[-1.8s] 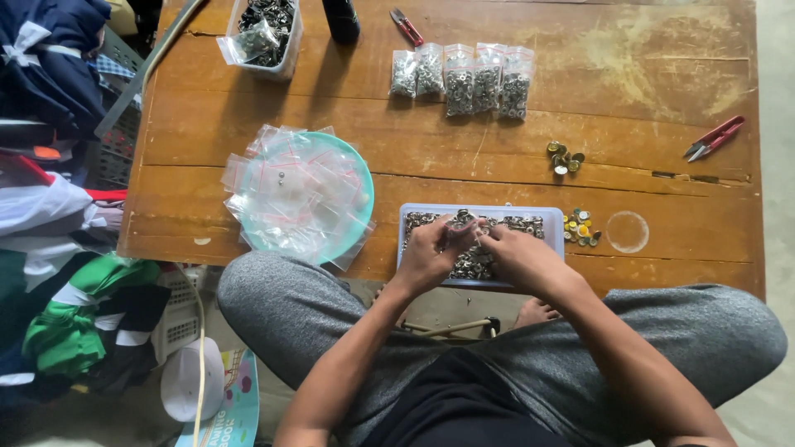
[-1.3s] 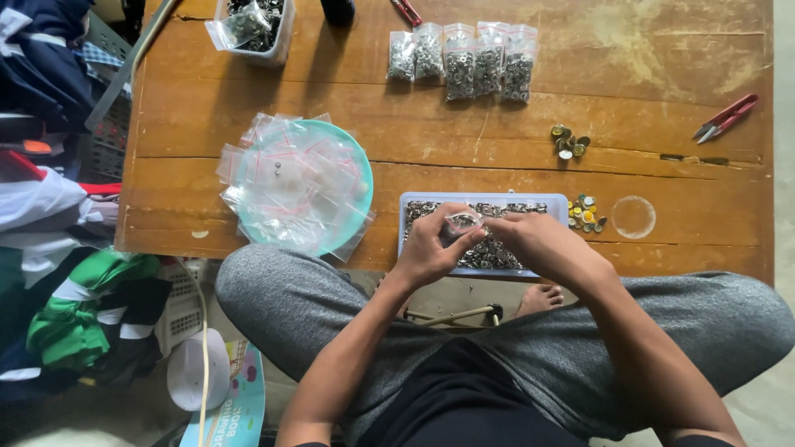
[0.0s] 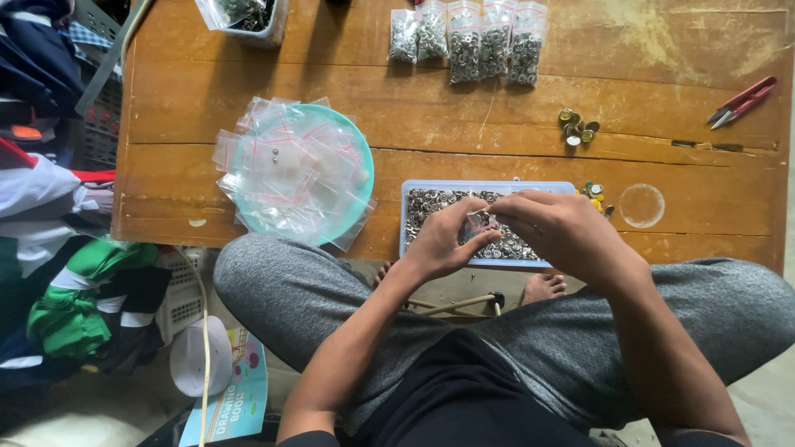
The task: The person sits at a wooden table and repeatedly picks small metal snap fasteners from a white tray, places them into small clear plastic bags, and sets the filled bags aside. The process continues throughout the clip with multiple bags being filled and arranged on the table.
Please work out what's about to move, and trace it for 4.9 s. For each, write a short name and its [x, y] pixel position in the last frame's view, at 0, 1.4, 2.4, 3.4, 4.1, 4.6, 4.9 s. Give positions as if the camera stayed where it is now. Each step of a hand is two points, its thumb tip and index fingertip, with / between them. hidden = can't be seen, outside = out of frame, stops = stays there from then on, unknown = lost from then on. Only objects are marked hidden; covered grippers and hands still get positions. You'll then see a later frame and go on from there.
clear zip bag full of snap fasteners: [476, 227] [465, 222] [466, 214] [460, 205] [460, 65] [435, 50] [434, 52]
left hand: [499, 233]/[492, 209] [489, 227]/[482, 221] [481, 218]/[483, 204] [464, 199]/[469, 184] [401, 179]/[409, 168] [417, 201]/[431, 193] [422, 206]/[438, 202]
right hand: [510, 218]/[488, 216] [501, 206]/[485, 206] [489, 206]/[483, 205] [481, 189]/[472, 188] [454, 52]/[453, 59] [460, 19]/[444, 18] [488, 58]/[491, 83]

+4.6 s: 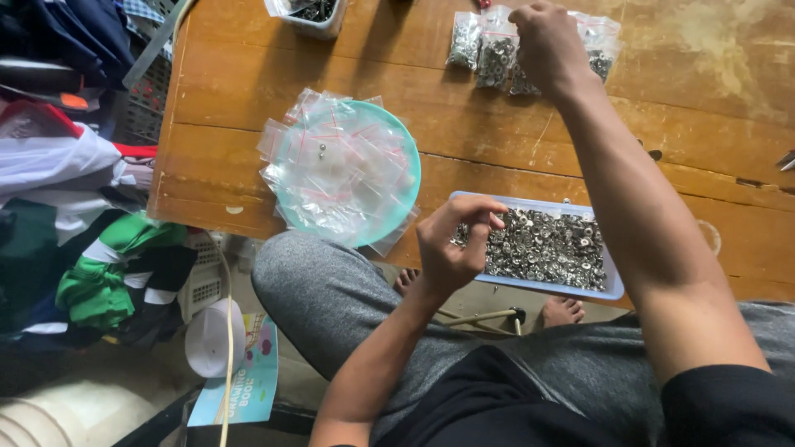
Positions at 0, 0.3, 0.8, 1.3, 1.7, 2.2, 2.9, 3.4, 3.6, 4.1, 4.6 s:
small clear zip bag: hidden hidden hidden [303, 135] [328, 142] [462, 230] [522, 266] [522, 252] [539, 247] [576, 273] [537, 257]
left hand: [481, 216]/[500, 210] [481, 220]/[501, 219] [339, 163]/[324, 149] [310, 163]/[299, 130] [335, 148]/[335, 151] [474, 231]/[497, 227] [549, 247]/[542, 233] [530, 228]/[521, 219] [537, 238]/[524, 228] [558, 276]/[560, 265] [537, 267]/[553, 234]
right hand: [529, 25]/[511, 23] [556, 69]/[555, 96] [592, 250]/[592, 232] [594, 245]/[592, 228] [595, 245]/[592, 234] [566, 260]/[558, 256] [539, 264]/[529, 259] [532, 269]/[523, 273] [569, 249]/[553, 239] [599, 267]/[599, 278] [568, 253]/[555, 242]

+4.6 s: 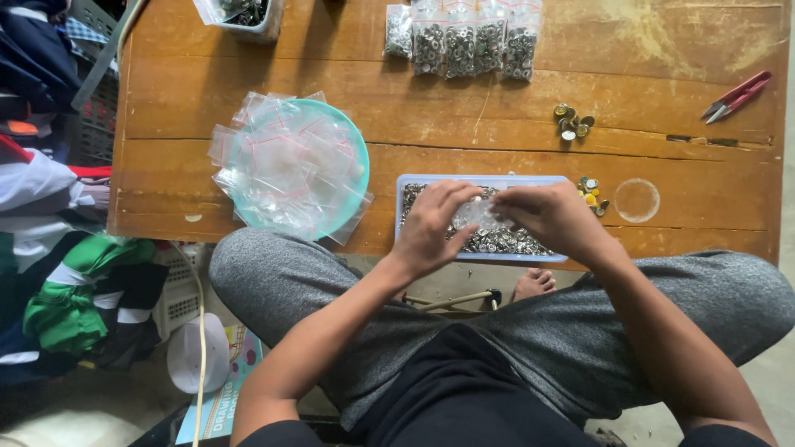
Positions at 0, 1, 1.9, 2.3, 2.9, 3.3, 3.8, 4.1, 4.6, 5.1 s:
small clear zip bag: [476, 215] [476, 206] [474, 219] [476, 216] [471, 210] [464, 211] stops
left hand: [478, 224]/[484, 191] [473, 219]/[474, 219] [470, 219]/[459, 223] [487, 225]/[484, 185] [485, 220]/[480, 186] [480, 222]/[474, 191] [480, 222]/[479, 189] [468, 213]/[467, 187] [477, 233]/[478, 187] [478, 223]/[476, 192]
right hand: [502, 208]/[490, 199] [476, 233]/[479, 226] [487, 215]/[475, 205] [484, 210]/[486, 206] [484, 204]/[482, 205] [474, 220]/[464, 217] [473, 236]/[453, 218] [482, 224]/[464, 201] [471, 244]/[448, 212] [480, 235]/[456, 202]

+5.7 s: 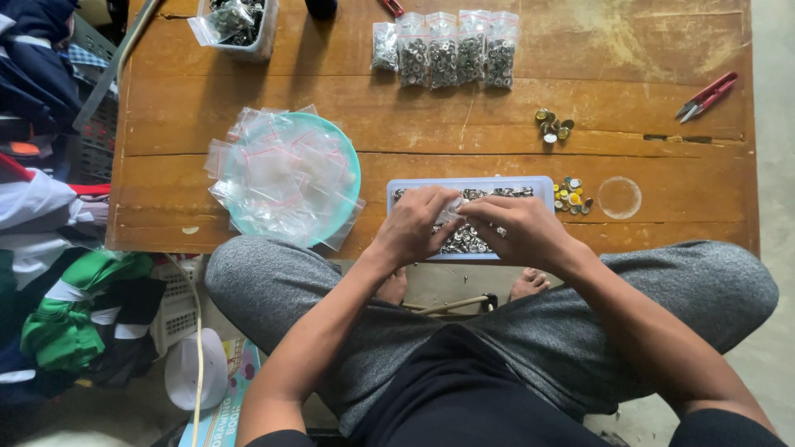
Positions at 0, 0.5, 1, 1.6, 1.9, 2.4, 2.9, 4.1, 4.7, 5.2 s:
small clear zip bag: [450, 214] [461, 132] [472, 199] [471, 201] [468, 202] [470, 205] [473, 207] [475, 215] [461, 193] [467, 195]
left hand: [464, 221]/[462, 195] [478, 143]/[471, 107] [482, 206]/[480, 179] [479, 211]/[477, 178] [481, 213]/[471, 182] [481, 217]/[474, 189] [483, 218]/[471, 192] [489, 225]/[485, 198] [481, 203]/[477, 180] [481, 202]/[482, 179]
right hand: [473, 220]/[455, 212] [677, 311]/[637, 306] [511, 275]/[492, 271] [503, 231]/[496, 219] [503, 220]/[495, 219] [502, 223]/[493, 214] [500, 226]/[494, 215] [499, 216]/[486, 206] [509, 213]/[501, 208] [470, 232]/[462, 203]

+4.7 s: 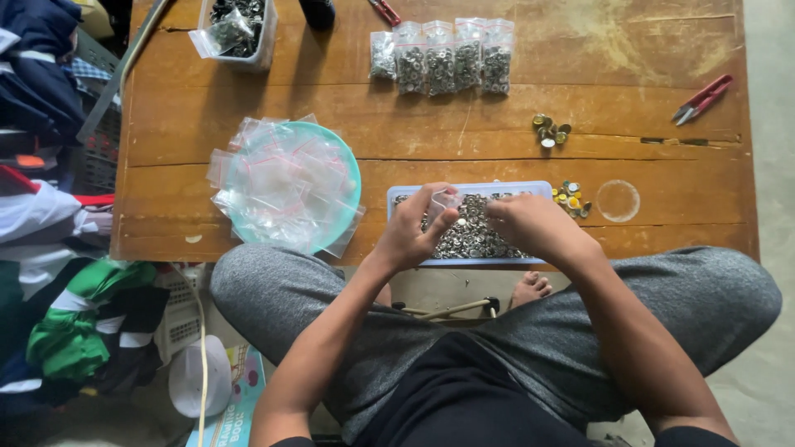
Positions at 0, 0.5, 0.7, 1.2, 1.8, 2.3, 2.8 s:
small clear zip bag: [443, 206] [448, 209] [448, 207] [448, 213] [458, 219] [456, 216] [451, 214]
left hand: [462, 217]/[460, 193] [461, 215]/[463, 192] [462, 220]/[462, 186] [464, 223]/[462, 196] [472, 233]/[471, 198] [470, 225]/[469, 200] [465, 227]/[463, 199]
right hand: [493, 224]/[486, 219] [455, 243]/[447, 214] [469, 239]/[456, 227] [491, 222]/[478, 220] [487, 218]/[472, 215] [498, 216]/[483, 217] [488, 226]/[488, 208]

